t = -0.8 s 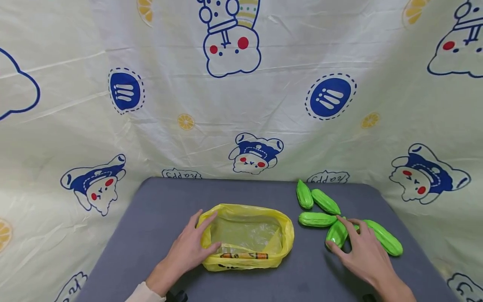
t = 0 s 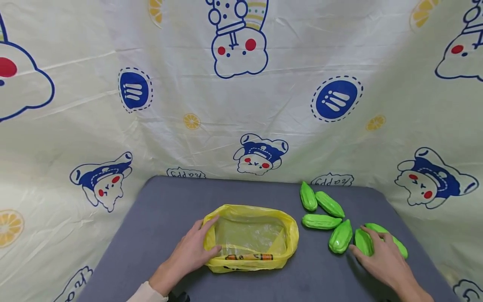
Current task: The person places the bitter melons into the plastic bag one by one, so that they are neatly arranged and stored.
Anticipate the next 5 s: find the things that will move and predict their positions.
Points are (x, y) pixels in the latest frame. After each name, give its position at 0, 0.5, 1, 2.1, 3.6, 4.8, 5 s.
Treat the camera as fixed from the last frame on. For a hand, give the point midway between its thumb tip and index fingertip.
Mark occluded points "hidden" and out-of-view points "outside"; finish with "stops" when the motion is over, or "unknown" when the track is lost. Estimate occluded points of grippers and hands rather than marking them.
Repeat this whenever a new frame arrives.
green bitter melon: (365, 244) (364, 245) (367, 245) (343, 227) (281, 221) (247, 228) (242, 231)
right hand: (363, 233) (364, 235) (369, 235) (346, 219) (284, 212) (250, 220) (245, 223)

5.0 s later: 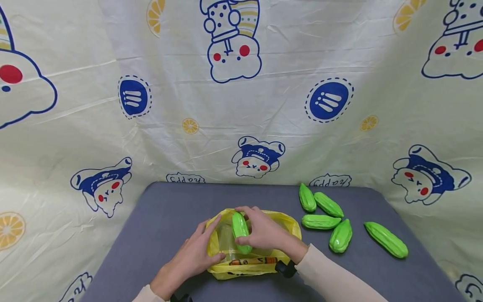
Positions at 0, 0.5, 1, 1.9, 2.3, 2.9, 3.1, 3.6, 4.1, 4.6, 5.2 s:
green bitter melon: (241, 232) (235, 236) (224, 243) stops
right hand: (244, 224) (238, 226) (237, 228) (256, 225) (267, 222) (298, 215) (309, 215) (322, 217) (321, 219) (319, 226) (322, 218)

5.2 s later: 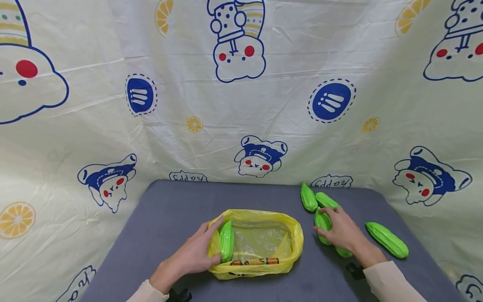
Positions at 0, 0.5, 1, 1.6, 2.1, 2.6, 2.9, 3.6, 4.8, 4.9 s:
green bitter melon: (323, 226) (323, 227) (324, 226) (323, 224) (319, 220) (311, 215) (306, 212) (295, 211) (278, 218) (277, 219)
right hand: (323, 218) (324, 217) (325, 216) (325, 214) (320, 210) (313, 206) (308, 204) (298, 202) (282, 209) (280, 209)

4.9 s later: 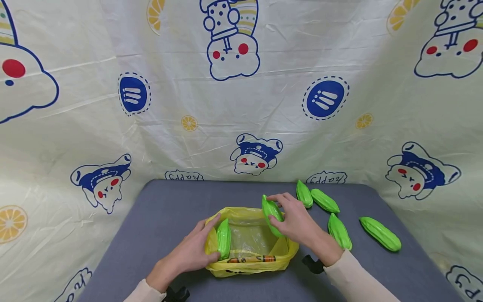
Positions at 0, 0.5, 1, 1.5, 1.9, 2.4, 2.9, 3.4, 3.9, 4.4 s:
green bitter melon: (273, 216) (268, 217) (262, 221) (257, 225) (251, 229) (247, 236) (244, 239) stops
right hand: (276, 207) (270, 208) (264, 210) (259, 214) (255, 218) (250, 223) (249, 224) (253, 226) (265, 219) (278, 215)

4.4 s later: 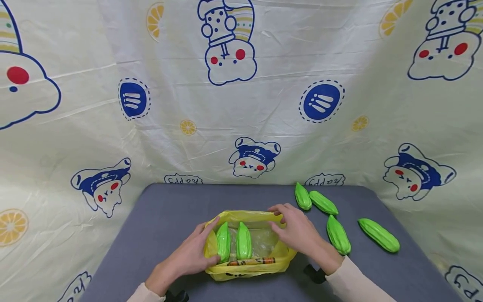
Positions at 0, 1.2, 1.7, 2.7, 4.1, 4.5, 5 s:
green bitter melon: (338, 236) (338, 236) (338, 236) (338, 236) (334, 234) (330, 231) (324, 230)
right hand: (276, 217) (323, 217) (332, 219) (338, 224) (337, 222) (332, 221) (325, 219)

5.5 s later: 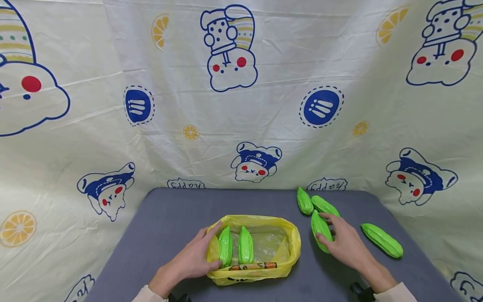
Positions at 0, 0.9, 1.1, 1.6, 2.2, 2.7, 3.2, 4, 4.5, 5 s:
green bitter melon: (321, 232) (310, 227) (307, 225) (303, 225) (290, 223) (280, 227) (273, 231) (263, 239) (261, 242) (253, 244)
right hand: (323, 221) (312, 217) (309, 217) (306, 217) (294, 216) (283, 219) (275, 223) (266, 228) (265, 231) (259, 233)

